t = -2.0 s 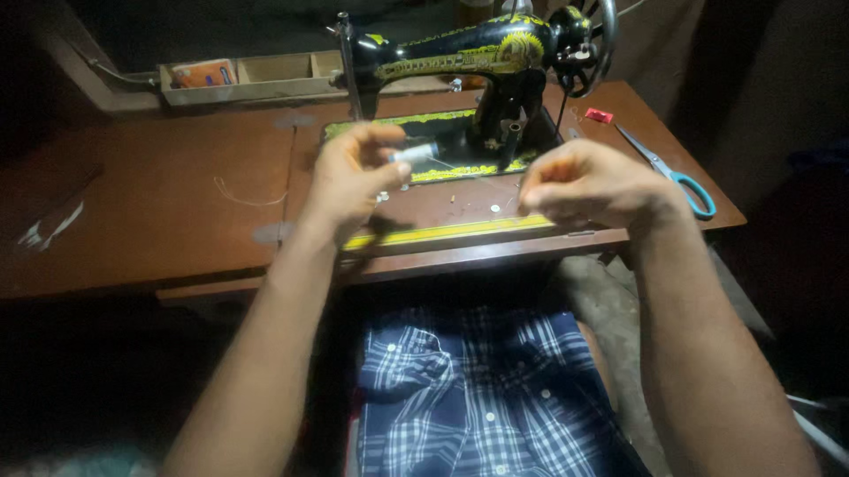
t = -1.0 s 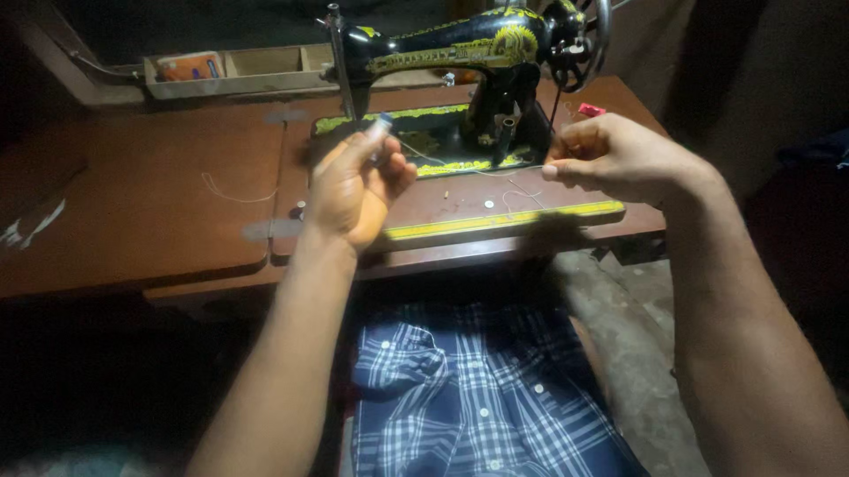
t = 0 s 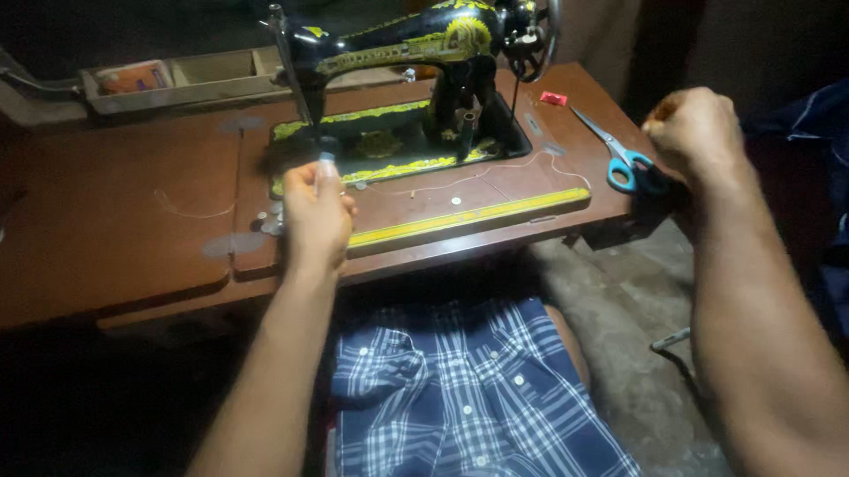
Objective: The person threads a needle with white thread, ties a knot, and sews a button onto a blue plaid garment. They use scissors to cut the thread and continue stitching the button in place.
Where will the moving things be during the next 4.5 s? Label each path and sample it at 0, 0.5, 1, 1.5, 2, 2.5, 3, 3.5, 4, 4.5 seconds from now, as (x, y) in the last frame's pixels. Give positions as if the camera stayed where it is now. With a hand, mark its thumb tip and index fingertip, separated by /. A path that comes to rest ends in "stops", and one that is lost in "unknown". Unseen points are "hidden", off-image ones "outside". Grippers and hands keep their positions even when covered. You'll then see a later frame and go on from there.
white thread spool: (326, 164) (351, 170) (351, 160) (349, 168) (355, 170) (355, 173) (315, 157) (315, 167) (259, 184) (247, 194)
blue-handled scissors: (617, 150) (612, 149) (502, 215) (376, 251) (371, 232) (372, 234) (486, 199) (618, 150) (600, 153) (608, 154)
length of white thread: (491, 167) (495, 168) (475, 175) (465, 177) stops
left hand: (328, 165)/(330, 170) (354, 168)/(355, 181) (353, 163)/(352, 172) (348, 168)/(346, 182) (354, 173)/(355, 187) (354, 173)/(353, 184) (312, 168)/(311, 177) (312, 175)/(310, 184) (257, 190)/(250, 196) (338, 171)/(333, 165)
right hand: (643, 129)/(650, 123) (622, 182)/(649, 174) (512, 270)/(491, 276) (414, 246)/(381, 311) (395, 228)/(375, 279) (384, 239)/(372, 278) (495, 244)/(503, 230) (618, 180)/(639, 159) (614, 180)/(619, 162) (382, 220)/(386, 207)

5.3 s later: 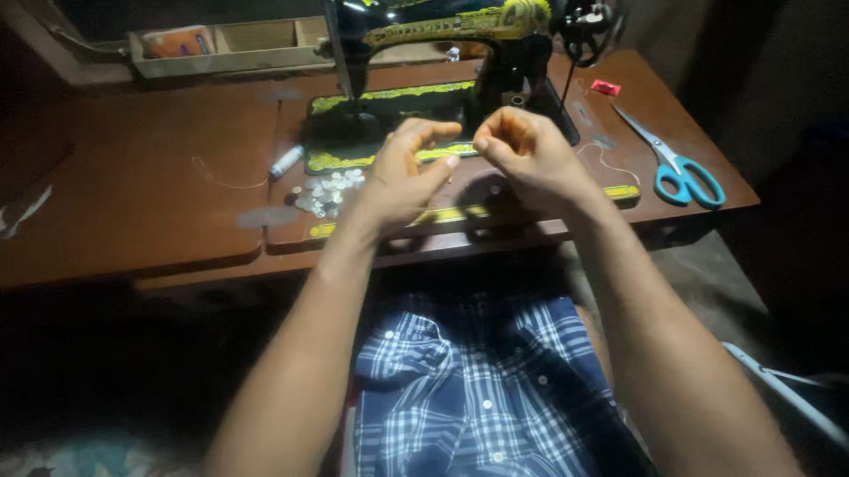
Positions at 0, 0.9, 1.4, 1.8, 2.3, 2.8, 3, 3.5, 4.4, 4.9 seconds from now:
length of white thread: (594, 148) (512, 131) (556, 144) (633, 162) (594, 193) (569, 213) (569, 225) (574, 232) (579, 105) (540, 94)
left hand: (452, 162)/(455, 134) (497, 134)/(485, 140) (487, 125)/(479, 132) (487, 135)/(479, 139) (528, 144)/(529, 136) (547, 150)/(523, 145) (545, 161)/(517, 149) (548, 181)/(535, 179) (521, 149)/(527, 124) (504, 142)/(505, 117)
right hand: (477, 139)/(481, 145) (506, 140)/(502, 135) (554, 126)/(557, 132) (670, 228)/(655, 224) (640, 179)/(632, 178) (565, 121)/(564, 128) (564, 126)/(564, 132) (566, 129)/(566, 133) (564, 123)/(567, 126) (532, 113)/(530, 120)

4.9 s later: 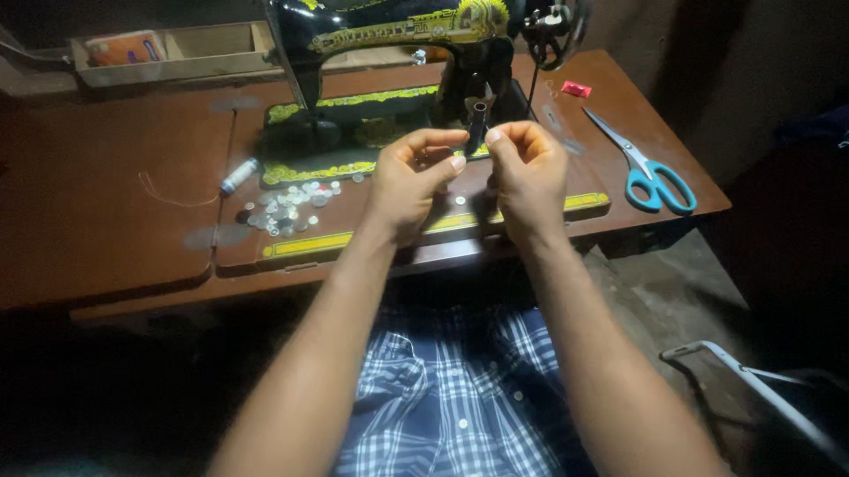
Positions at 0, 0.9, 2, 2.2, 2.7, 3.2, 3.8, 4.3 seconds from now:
hand sewing needle: (464, 148) (467, 151) (463, 153) (464, 153) (463, 153) (452, 146) (479, 172) (470, 192)
length of white thread: (486, 130) (474, 141) (470, 147) (470, 147) (471, 147) (481, 148) (498, 205) (477, 253)
left hand: (465, 164)/(465, 138) (459, 170)/(464, 147) (456, 175)/(461, 154) (456, 174)/(461, 154) (456, 174)/(463, 152) (448, 163)/(451, 147) (470, 202)/(474, 182) (460, 221)/(466, 203)
right hand: (492, 133)/(490, 141) (477, 145)/(482, 152) (476, 148)/(476, 155) (475, 149)/(476, 156) (476, 150)/(477, 155) (483, 149)/(485, 157) (507, 171)/(508, 173) (493, 188)/(491, 192)

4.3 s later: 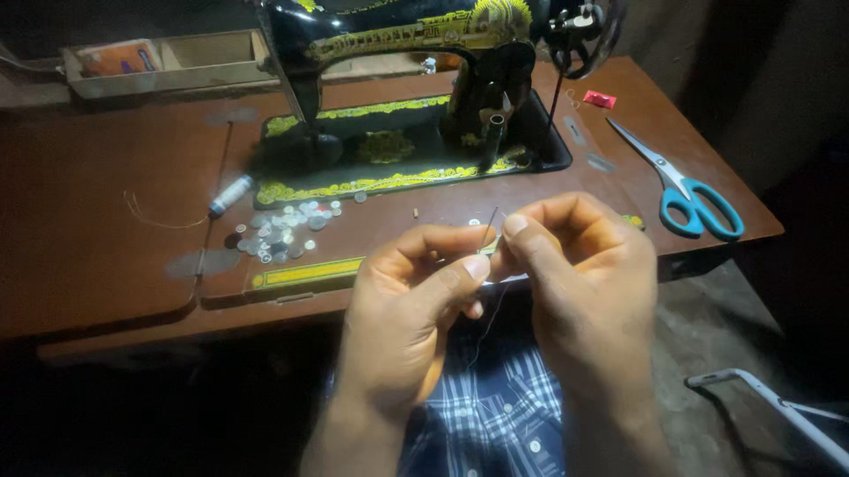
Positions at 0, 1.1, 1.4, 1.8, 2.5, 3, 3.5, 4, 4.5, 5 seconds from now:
right hand: (516, 224)/(513, 228) (500, 230)/(497, 235) stops

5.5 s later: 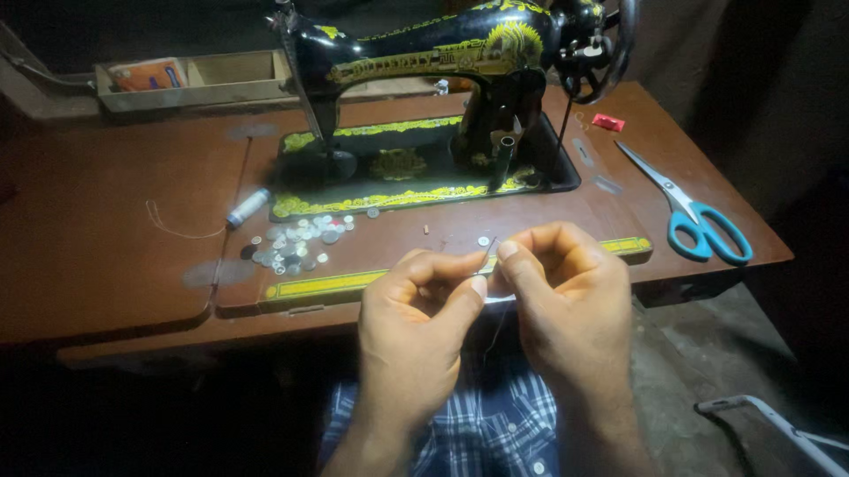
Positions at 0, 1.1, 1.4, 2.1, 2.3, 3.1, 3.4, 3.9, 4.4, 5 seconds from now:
length of white thread: (499, 322) (493, 324) (489, 323) (491, 323) (491, 323) (482, 324) stops
left hand: (482, 286)/(484, 268) (480, 280)/(482, 263) (478, 277)/(480, 257) (473, 282)/(478, 261) (471, 279)/(474, 255) (458, 276)/(468, 253) (461, 279)/(479, 251) (471, 277)/(479, 249) (451, 280)/(467, 237) (458, 268)/(467, 237)
right hand: (506, 247)/(504, 250) (501, 246)/(501, 244) (510, 243)/(498, 239) (503, 249)/(495, 245) (503, 247)/(494, 241) (521, 237)/(494, 235) (531, 233)/(497, 233) (542, 230)/(501, 236) (547, 226)/(501, 222) (516, 233)/(506, 227)

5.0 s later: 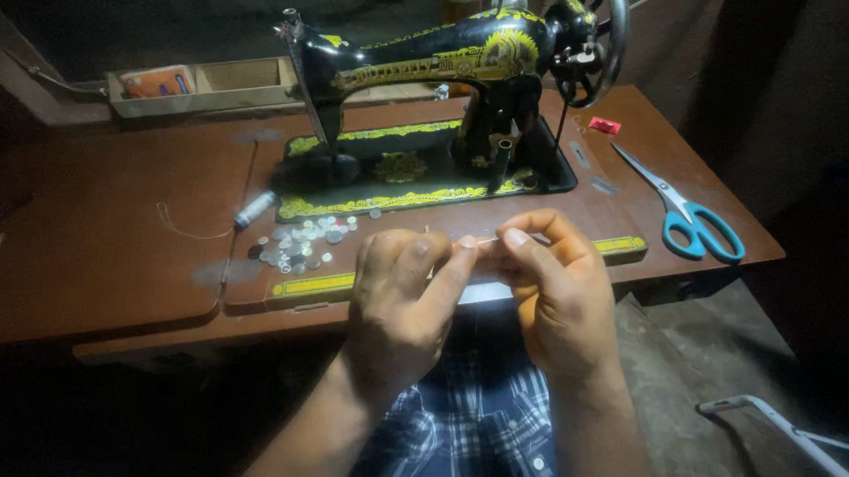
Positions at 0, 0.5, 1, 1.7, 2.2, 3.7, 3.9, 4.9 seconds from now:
hand sewing needle: (484, 241) (487, 241) (484, 238) (461, 177) (436, 153) (395, 167) (395, 175) (411, 194)
length of white thread: (479, 325) (480, 325) (502, 237) (507, 186) (480, 182) (434, 256) stops
left hand: (461, 268)/(470, 237) (456, 274)/(469, 240) (449, 263)/(464, 234) (423, 207)/(437, 178) (411, 167)/(418, 157) (378, 160)/(378, 176) (378, 159)/(376, 174) (388, 198)/(406, 190)
right hand: (518, 234)/(508, 229) (523, 233)/(510, 231) (529, 230)/(517, 225) (586, 212)/(568, 203) (555, 241)/(545, 238) (475, 332)/(472, 338) (468, 330)/(466, 336) (464, 341)/(460, 334)

